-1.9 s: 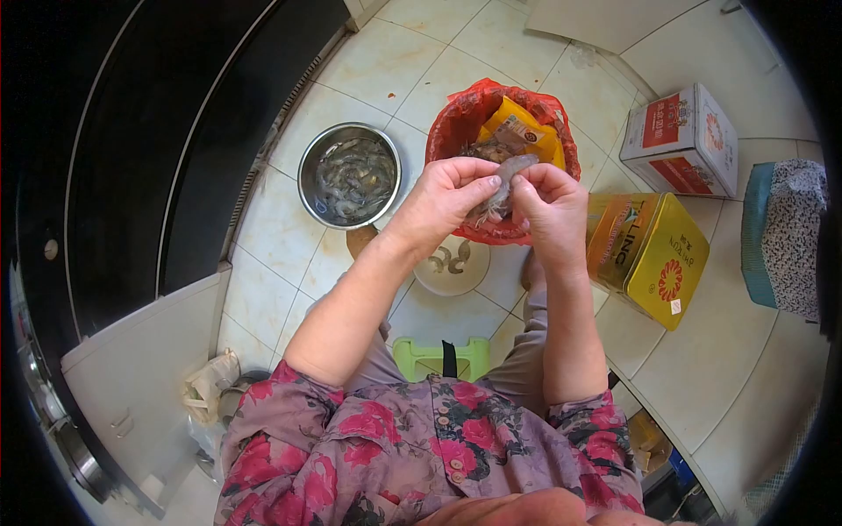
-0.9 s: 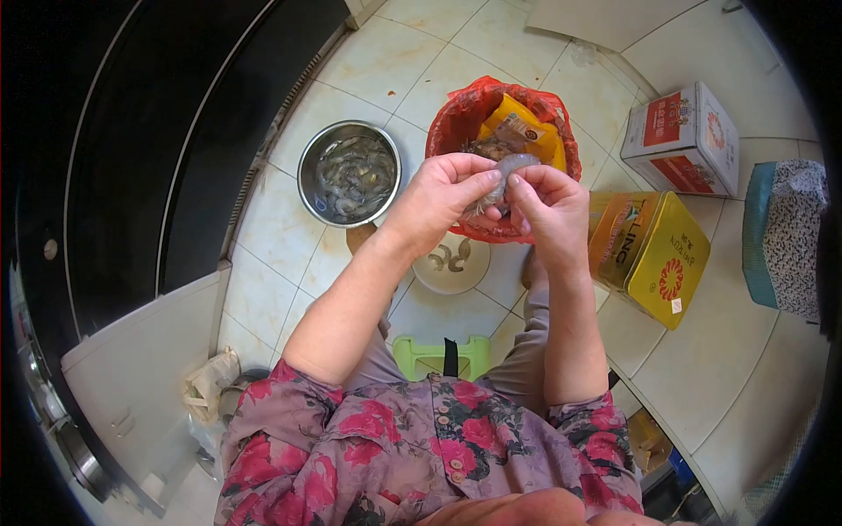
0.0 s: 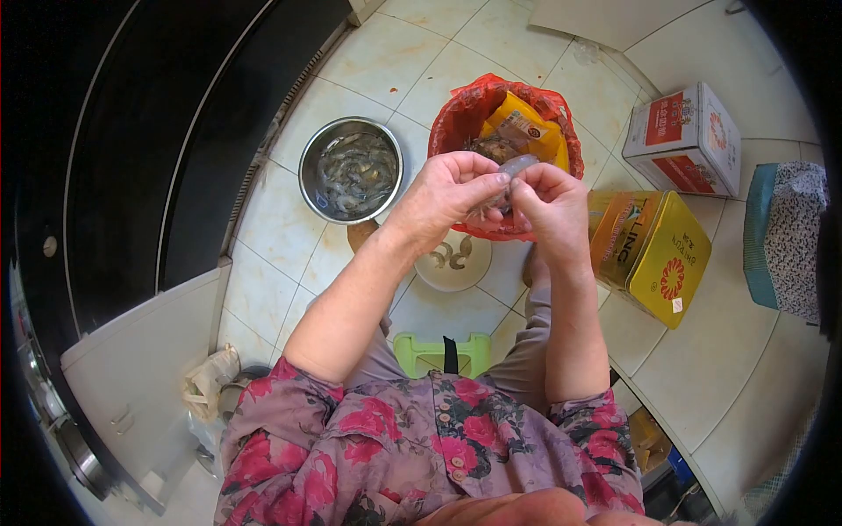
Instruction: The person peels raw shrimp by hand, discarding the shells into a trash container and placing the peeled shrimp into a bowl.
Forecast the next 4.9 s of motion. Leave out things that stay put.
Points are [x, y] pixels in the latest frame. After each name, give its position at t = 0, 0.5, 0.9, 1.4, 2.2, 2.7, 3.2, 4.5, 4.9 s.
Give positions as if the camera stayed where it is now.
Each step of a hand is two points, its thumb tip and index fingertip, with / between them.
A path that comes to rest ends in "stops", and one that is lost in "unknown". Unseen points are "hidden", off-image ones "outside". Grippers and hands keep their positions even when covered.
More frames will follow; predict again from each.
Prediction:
raw grey shrimp: [508, 174] [498, 176] [485, 176] [488, 179] [504, 196] [497, 184] [494, 189] [494, 174] [498, 173]
left hand: [501, 178]/[503, 178] [495, 164]/[503, 170] [483, 155]/[489, 153] [493, 168]/[486, 180] [502, 176]/[503, 188] [503, 179]/[499, 178] [496, 188]/[497, 181] stops
right hand: [513, 182]/[510, 189] [516, 178]/[512, 183] [505, 177]/[507, 170] [489, 194]/[491, 195] [514, 198]/[498, 215] [506, 189]/[499, 195] [502, 199]/[496, 204] [500, 185]/[492, 185] [506, 185]/[495, 187]

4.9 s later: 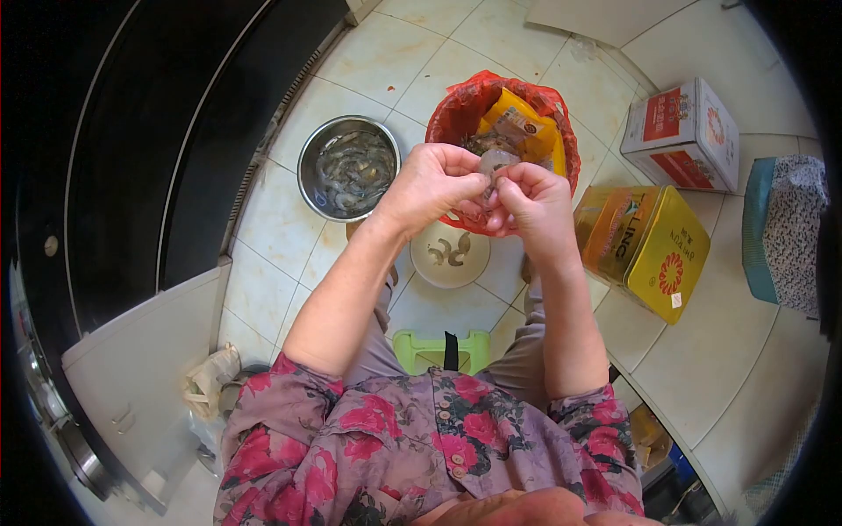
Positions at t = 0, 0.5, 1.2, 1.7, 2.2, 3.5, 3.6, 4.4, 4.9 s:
raw grey shrimp: [493, 168] [479, 174] [471, 149] [477, 160] [484, 166] [463, 141] [463, 139] [475, 156] [478, 159]
left hand: [486, 181]/[493, 179] [474, 175]/[489, 172] [484, 156]/[488, 151] [490, 161]/[490, 155] [492, 168]/[496, 161] [471, 146]/[473, 116] [469, 146]/[472, 112] [479, 165]/[487, 138] [479, 168]/[484, 152]
right hand: [501, 179]/[490, 182] [515, 173]/[505, 173] [486, 178]/[495, 164] [495, 176]/[500, 165] [498, 174]/[504, 171] [532, 165]/[530, 153] [532, 167]/[529, 152] [500, 167]/[506, 146] [507, 167]/[509, 156]

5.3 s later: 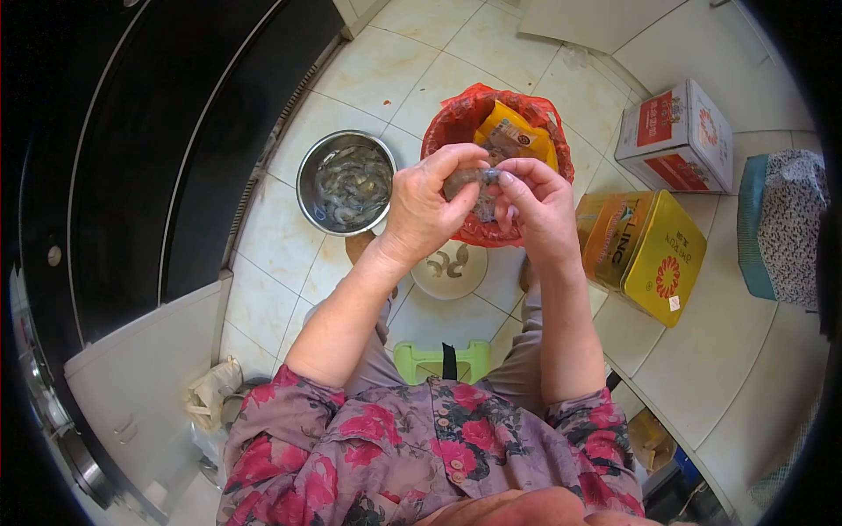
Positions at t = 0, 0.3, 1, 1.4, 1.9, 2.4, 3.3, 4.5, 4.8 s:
left hand: [474, 180]/[480, 154] [482, 178]/[488, 167] [476, 193]/[482, 174] [480, 200]/[489, 184] [480, 197]/[486, 181] [480, 186]/[488, 175] [469, 168]/[472, 160] [478, 177]/[487, 159] [477, 190]/[489, 172]
right hand: [503, 174]/[497, 169] [512, 172]/[504, 164] [488, 190]/[492, 174] [496, 196]/[491, 184] [496, 192]/[489, 183] [497, 195]/[492, 183] [538, 169]/[542, 153] [514, 169]/[503, 166] [491, 184]/[486, 181]

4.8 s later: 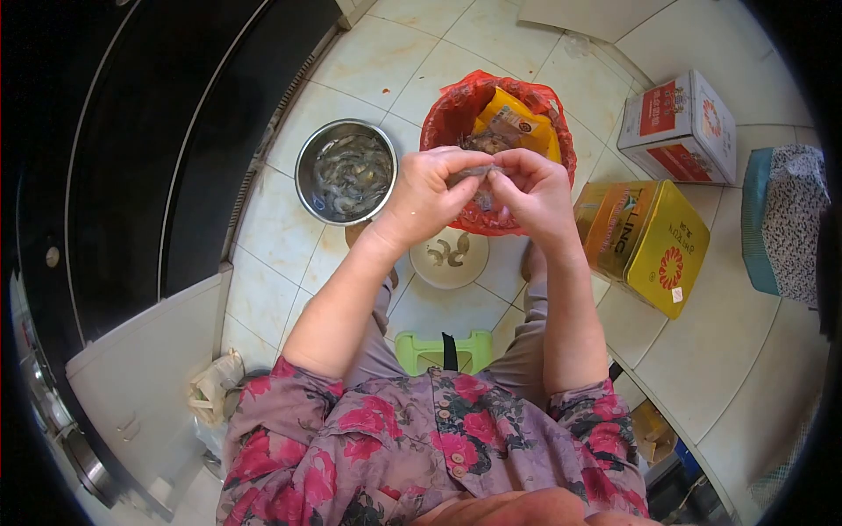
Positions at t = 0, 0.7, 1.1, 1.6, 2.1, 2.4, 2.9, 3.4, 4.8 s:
raw grey shrimp: [474, 171] [488, 171] [491, 168] [471, 159] [477, 171] [472, 170] [475, 177] [468, 180] [473, 228]
left hand: [477, 177]/[489, 158] [492, 175]/[498, 162] [491, 167]/[500, 157] [466, 138]/[488, 157] [479, 153]/[486, 180] [487, 167]/[492, 178] [482, 167]/[485, 182] [480, 167]/[487, 178] [463, 229]/[481, 215]
right hand: [492, 171]/[486, 167] [510, 170]/[502, 168] [519, 168]/[511, 166] [515, 159]/[517, 140] [498, 174]/[498, 160] [496, 177]/[493, 164] [490, 183]/[489, 169] [527, 167]/[522, 157] [525, 175]/[520, 169]

